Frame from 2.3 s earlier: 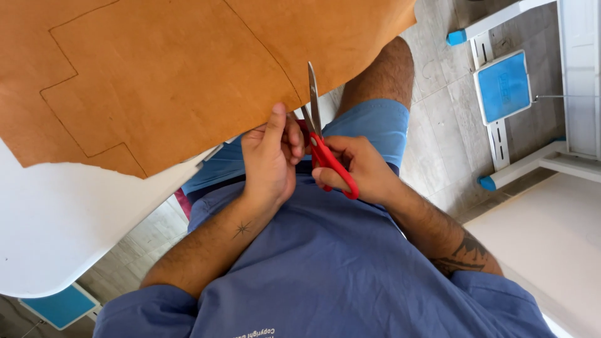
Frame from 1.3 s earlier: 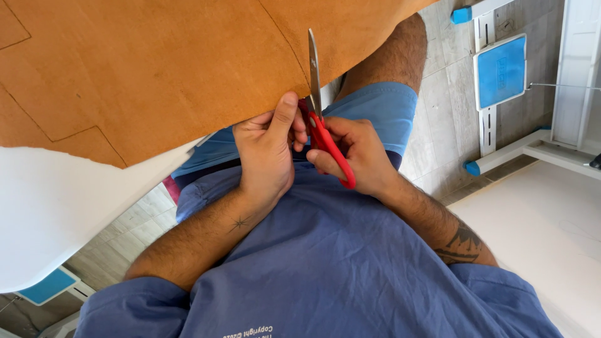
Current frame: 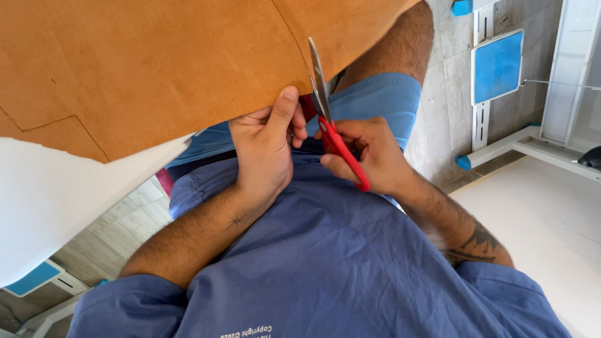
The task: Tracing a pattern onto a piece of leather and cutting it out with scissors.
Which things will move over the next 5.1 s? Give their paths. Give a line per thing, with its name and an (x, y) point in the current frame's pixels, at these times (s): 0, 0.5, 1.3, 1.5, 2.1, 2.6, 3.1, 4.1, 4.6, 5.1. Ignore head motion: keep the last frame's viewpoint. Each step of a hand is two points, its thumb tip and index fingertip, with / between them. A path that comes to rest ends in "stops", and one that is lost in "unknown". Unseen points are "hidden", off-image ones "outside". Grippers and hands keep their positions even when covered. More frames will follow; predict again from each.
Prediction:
red-handled scissors: (328, 128) (322, 114) (325, 113) (324, 116) (328, 116) (330, 113) (325, 113) (322, 114) (324, 113) (317, 96)
large tan leather sheet: (178, 61) (172, 60) (172, 64) (170, 65) (146, 17) (134, 22) (138, 5) outside outside outside
left hand: (294, 91)/(303, 115) (295, 94)/(304, 119) (293, 98)/(301, 123) (290, 99)/(299, 128) (280, 82)/(282, 60) (259, 108)/(275, 77) (261, 113)/(277, 86) (259, 109)/(279, 89) stops
right hand: (320, 157)/(318, 144) (314, 148)/(315, 136) (319, 142)/(323, 133) (321, 145)/(325, 138) (326, 146)/(316, 126) (320, 156)/(318, 133) (309, 147)/(321, 140) (314, 146)/(314, 133) (322, 145)/(326, 142) (312, 138)/(321, 126)

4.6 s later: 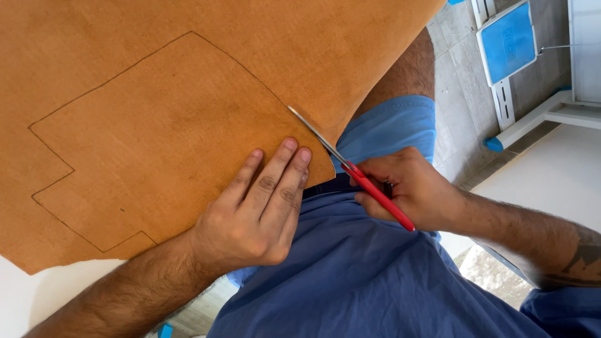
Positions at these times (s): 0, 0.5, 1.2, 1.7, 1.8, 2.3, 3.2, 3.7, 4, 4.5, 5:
red-handled scissors: (349, 167) (341, 158) (345, 162) (338, 154) (333, 151) (337, 153) (328, 144) (324, 141) (320, 133) (323, 138) (308, 121)
large tan leather sheet: (193, 94) (190, 87) (193, 89) (185, 88) (181, 90) (184, 91) (178, 90) (180, 91) (175, 87) (175, 84) (172, 82)
left hand: (296, 199)/(308, 170) (298, 203)/(310, 174) (294, 201)/(307, 169) (297, 202)/(308, 173) (296, 203)/(307, 173) (292, 202)/(305, 172) (292, 206)/(306, 173) (292, 207)/(307, 172) (292, 208)/(307, 171) (292, 209)/(306, 171) (288, 212)/(306, 172)
right hand: (354, 198)/(356, 192) (344, 197)/(350, 184) (352, 193)/(364, 190) (343, 191)/(357, 185) (339, 188)/(358, 183) (348, 183)/(360, 186) (335, 175)/(350, 176) (328, 177)/(353, 174) (325, 168)/(349, 167) (333, 170)/(355, 171) (321, 158)/(350, 157)

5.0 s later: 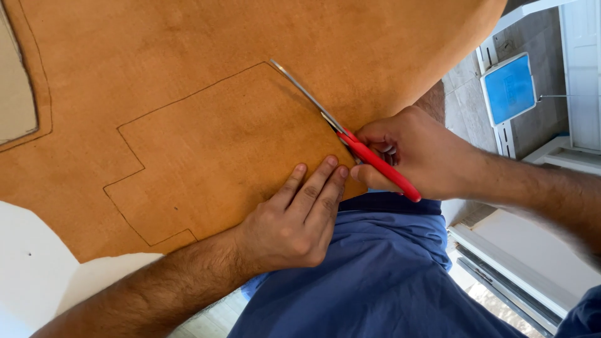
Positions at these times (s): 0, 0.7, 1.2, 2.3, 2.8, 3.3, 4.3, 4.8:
red-handled scissors: (347, 137) (345, 131) (343, 127) (340, 115) (326, 101) (325, 100) (431, 141) (390, 168)
large tan leather sheet: (239, 94) (242, 96) (242, 97) (241, 82) (237, 72) (238, 73) (235, 58) (178, 99)
left hand: (330, 215)/(345, 182) (330, 215)/(343, 181) (330, 215)/(342, 180) (331, 214)/(340, 184) (332, 214)/(340, 185) (330, 214)/(339, 186) (335, 213)/(336, 193) (261, 282)/(271, 260)
right hand: (355, 172)/(383, 172) (347, 173)/(384, 168) (351, 158)/(379, 160) (352, 151)/(378, 149) (342, 138)/(367, 136) (343, 141)/(359, 138) (441, 173)/(419, 164) (400, 203)/(384, 187)

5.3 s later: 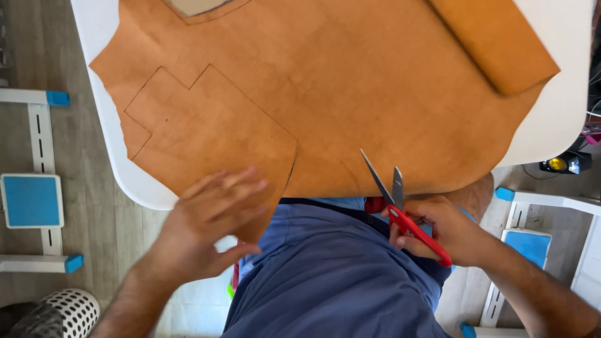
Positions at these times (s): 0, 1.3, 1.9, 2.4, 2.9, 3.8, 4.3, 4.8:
red-handled scissors: (398, 215) (326, 174) (335, 176) (336, 178) (320, 162) (314, 159) (316, 160) (298, 145)
large tan leather sheet: (315, 99) (279, 102) (275, 106) (277, 104) (277, 101) (276, 98) stops
left hand: (263, 248)/(269, 208) (240, 213)/(252, 205) (251, 214)/(259, 203) (254, 213)/(263, 202) stops
right hand: (395, 240)/(386, 224) (329, 200)/(329, 196) (333, 197)/(342, 199) (337, 203)/(344, 200) (319, 187)/(327, 186) (317, 187)/(334, 184) (328, 183)/(335, 183) (304, 179)/(325, 173)

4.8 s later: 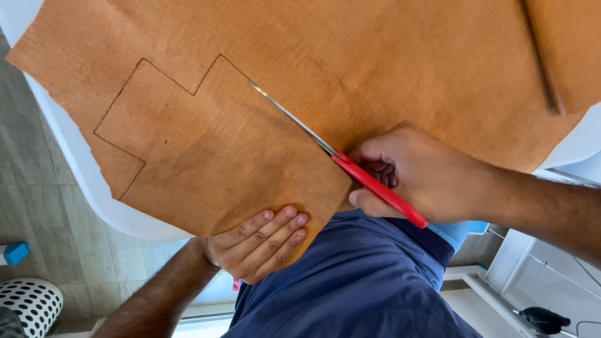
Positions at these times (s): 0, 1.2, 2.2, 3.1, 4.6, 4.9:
red-handled scissors: (340, 160) (325, 148) (322, 140) (317, 140) (283, 115) (291, 118)
large tan leather sheet: (310, 94) (314, 77) (319, 48) (323, 42) (318, 42) (317, 43)
left hand: (292, 245)/(303, 229) (292, 246)/(304, 229) (275, 196)/(185, 111) stops
right hand: (349, 204)/(376, 198) (336, 187)/(365, 184) (327, 185)/(349, 176) (323, 175)/(353, 174) (290, 160)/(327, 150) (299, 156)/(330, 153)

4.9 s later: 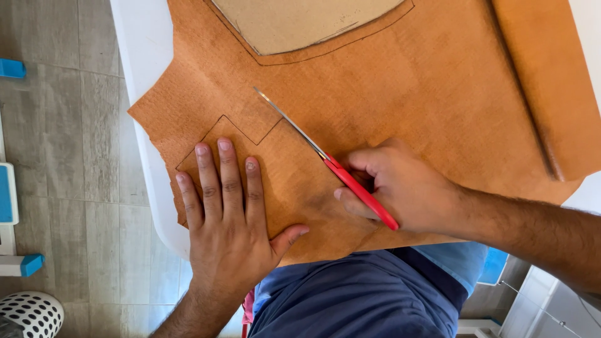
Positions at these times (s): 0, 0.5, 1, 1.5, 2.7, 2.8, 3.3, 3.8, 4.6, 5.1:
red-handled scissors: (331, 162) (321, 151) (314, 142) (403, 216) outside outside (593, 144) outside (403, 282) (399, 246)
large tan leather sheet: (362, 108) (363, 103) (373, 98) (401, 107) (497, 75) (504, 86) (517, 96) (507, 71) (486, 120) (458, 140)
left hand: (313, 228)/(250, 156) (315, 230)/(249, 157) (315, 229)/(250, 157) (310, 229)/(249, 158) (478, 176)/(492, 129) (475, 188)/(499, 148) (389, 195)/(409, 116) (394, 185)/(410, 115) (397, 183)/(394, 176) (416, 199)/(400, 195)
right hand: (336, 195)/(363, 194) (326, 187)/(358, 182) (313, 179)/(350, 177) (403, 249)/(417, 226) outside outside (565, 163)/outside outside (393, 313)/(390, 309) (390, 277)/(395, 285)

